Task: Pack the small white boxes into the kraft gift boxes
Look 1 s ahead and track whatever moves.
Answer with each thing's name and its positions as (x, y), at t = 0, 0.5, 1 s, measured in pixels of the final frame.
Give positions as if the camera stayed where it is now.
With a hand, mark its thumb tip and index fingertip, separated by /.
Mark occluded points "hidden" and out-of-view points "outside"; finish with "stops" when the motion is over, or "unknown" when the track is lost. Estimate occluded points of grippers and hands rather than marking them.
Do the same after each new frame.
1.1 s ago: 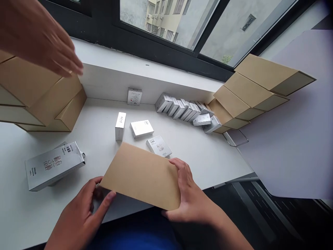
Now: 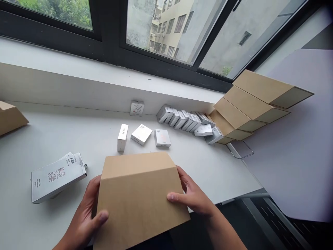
kraft gift box: (140, 198) (164, 203) (163, 198)
left hand: (111, 210)/(112, 175) (105, 218)/(120, 217) outside/(124, 216)
right hand: (170, 194)/(165, 167) (209, 172)/(210, 169) (206, 176)/(198, 166)

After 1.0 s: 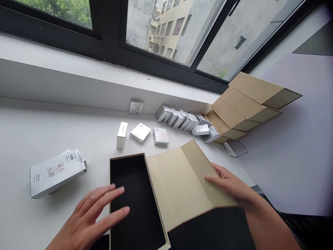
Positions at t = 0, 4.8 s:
kraft gift box: (161, 194) (97, 121)
right hand: (203, 173)/(196, 164) (135, 138)/(145, 131)

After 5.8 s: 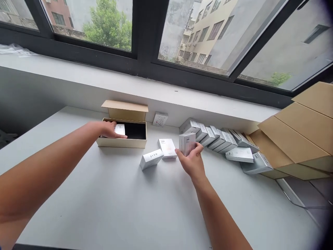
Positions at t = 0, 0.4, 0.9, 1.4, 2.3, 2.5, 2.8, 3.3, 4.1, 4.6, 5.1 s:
kraft gift box: (124, 129) (124, 129) (124, 129) (124, 129) (124, 129) (124, 129) (124, 129) (124, 129) (122, 142) (118, 143) (97, 165)
small white box: (167, 148) (163, 147) (172, 145) (129, 138) (132, 151) (132, 151) (133, 154) hidden hidden hidden hidden
small white box: (187, 144) (165, 142) (174, 140) (129, 132) (131, 145) stops
pair of small white boxes: (119, 130) (124, 135) (123, 141) (118, 143) (105, 148) (103, 148) (111, 150) (116, 154) (110, 154) (114, 153) (95, 172)
left hand: (125, 140)/(117, 129) (132, 141)/(122, 133) (123, 138)/(124, 137) (128, 143)/(126, 144) (105, 139)/(109, 133) (102, 137)/(107, 130) (116, 139)/(118, 132) (119, 136)/(122, 135) (111, 155)/(104, 144) (115, 167)/(106, 149) (99, 171)/(87, 169)
right hand: (178, 150)/(191, 145) (161, 151)/(170, 143) (176, 151)/(178, 139) (136, 144)/(133, 128) (143, 154)/(135, 143) (143, 155)/(135, 144) (144, 157)/(136, 144) (132, 135)/(134, 124) (139, 110)/(138, 110) (146, 112)/(151, 114) (129, 137)/(138, 140)

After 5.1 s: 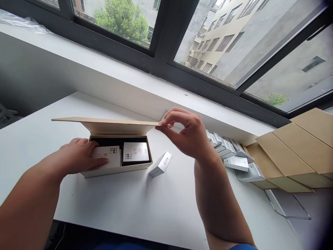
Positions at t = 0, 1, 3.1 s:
kraft gift box: (117, 149) (129, 148) (106, 181)
pair of small white boxes: (106, 156) (119, 157) hidden
left hand: (111, 156)/(98, 153) (122, 154)/(125, 153) (28, 144)/(60, 138)
right hand: (157, 127)/(164, 131) (164, 129)/(167, 136) outside

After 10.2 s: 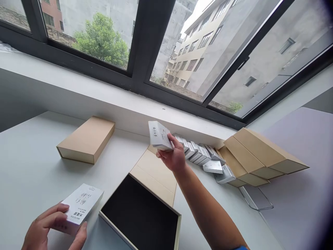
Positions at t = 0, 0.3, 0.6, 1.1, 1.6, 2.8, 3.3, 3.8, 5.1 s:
small white box: (160, 135) (164, 151) (170, 160) (167, 169) (138, 204) (158, 177) (157, 195) (147, 215) (157, 234)
small white box: hidden hidden (106, 184) (97, 184) (82, 199) (99, 183) (119, 199) (136, 216) (141, 233)
right hand: (165, 134)/(158, 138) (161, 161)/(159, 163) (160, 176)/(160, 172) (159, 182)/(152, 182) (140, 210)/(126, 219) (159, 184)/(155, 180) (160, 204)/(152, 185) (145, 228)/(148, 185) (165, 184)/(159, 175)

